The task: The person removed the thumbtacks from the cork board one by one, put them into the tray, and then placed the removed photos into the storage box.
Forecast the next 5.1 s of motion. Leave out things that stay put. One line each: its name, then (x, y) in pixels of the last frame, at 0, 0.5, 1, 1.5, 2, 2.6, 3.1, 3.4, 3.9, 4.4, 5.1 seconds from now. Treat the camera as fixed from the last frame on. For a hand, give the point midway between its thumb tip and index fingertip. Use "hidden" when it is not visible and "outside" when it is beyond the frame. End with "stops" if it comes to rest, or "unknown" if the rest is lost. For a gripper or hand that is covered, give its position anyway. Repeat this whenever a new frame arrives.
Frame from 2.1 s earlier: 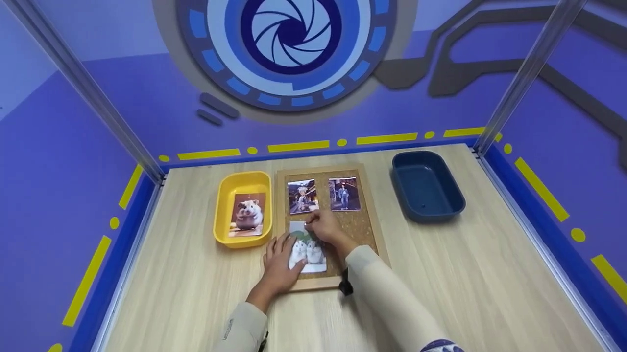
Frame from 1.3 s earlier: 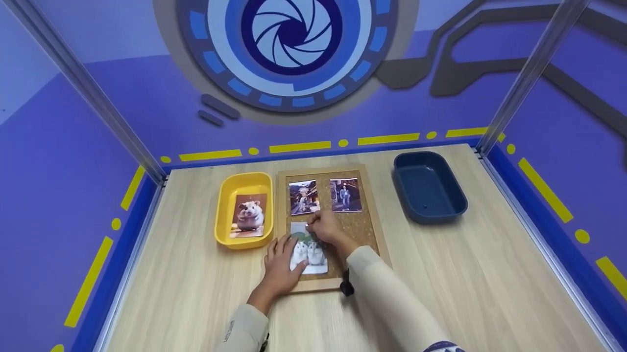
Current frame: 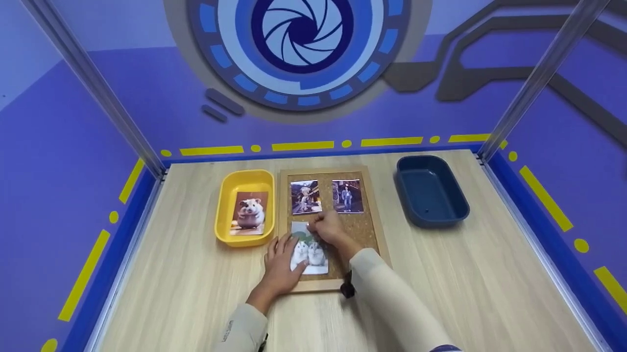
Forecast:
silver thumbtack: hidden hidden hidden hidden hidden hidden (311, 224) (329, 220) (387, 206) (431, 204) hidden
right hand: (314, 231) (315, 231) (314, 232) (314, 231) (313, 231) (314, 230) (319, 231) (337, 226) (394, 215) (435, 211) (442, 210)

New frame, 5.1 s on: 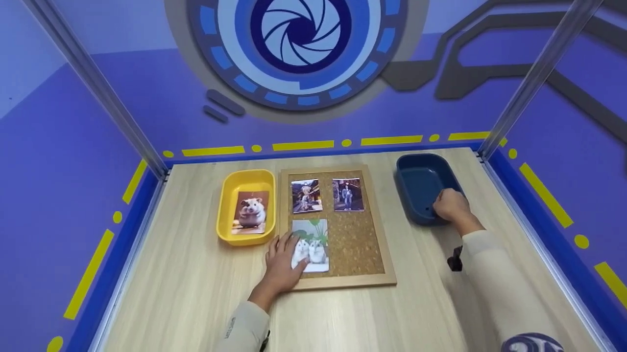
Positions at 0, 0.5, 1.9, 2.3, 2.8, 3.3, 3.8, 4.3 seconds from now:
right hand: (442, 208) (437, 208) (381, 226) (358, 241) (335, 238) (326, 234) stops

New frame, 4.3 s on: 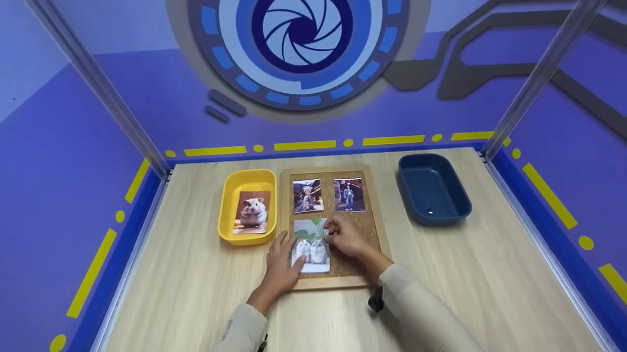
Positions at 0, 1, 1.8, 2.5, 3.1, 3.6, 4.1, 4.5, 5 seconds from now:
photo of two white hamsters: (312, 245) (311, 246) (311, 245) (316, 242) (293, 218) (267, 216) (261, 215) (259, 216) (256, 217)
left hand: (303, 249) (229, 229) (231, 230) stops
right hand: (329, 237) (329, 237) (328, 237) (332, 231) (313, 211) (288, 210) (276, 209) (274, 212) (271, 215)

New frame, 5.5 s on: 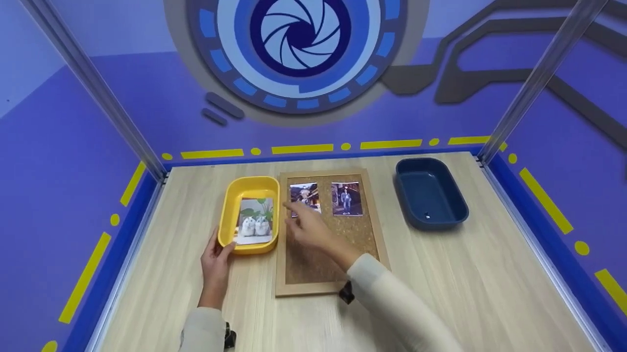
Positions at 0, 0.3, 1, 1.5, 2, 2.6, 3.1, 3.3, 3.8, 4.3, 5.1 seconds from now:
left hand: (228, 237) (228, 237) (224, 236) (283, 239) (319, 235) (334, 213) (341, 212) stops
right hand: (288, 215) (329, 213) (378, 228) (378, 225) (376, 226) (372, 225) (370, 224) (367, 222) (368, 215) (360, 206) (353, 196)

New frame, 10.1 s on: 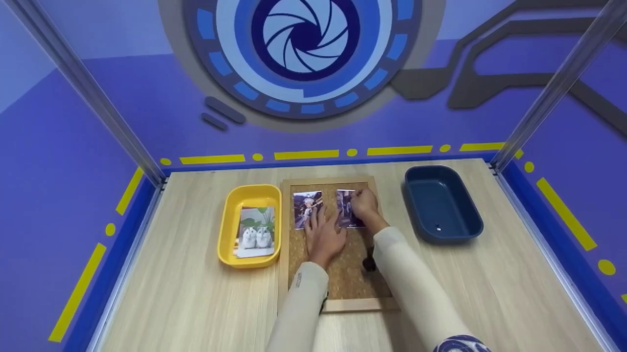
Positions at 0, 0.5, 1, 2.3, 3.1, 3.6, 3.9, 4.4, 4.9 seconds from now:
silver thumbtack: hidden hidden (354, 195) (458, 223) (449, 217) hidden hidden hidden hidden
right hand: (356, 200) (356, 200) (359, 199) (462, 227) (453, 221) (448, 227) (447, 229) (449, 227) (435, 208)

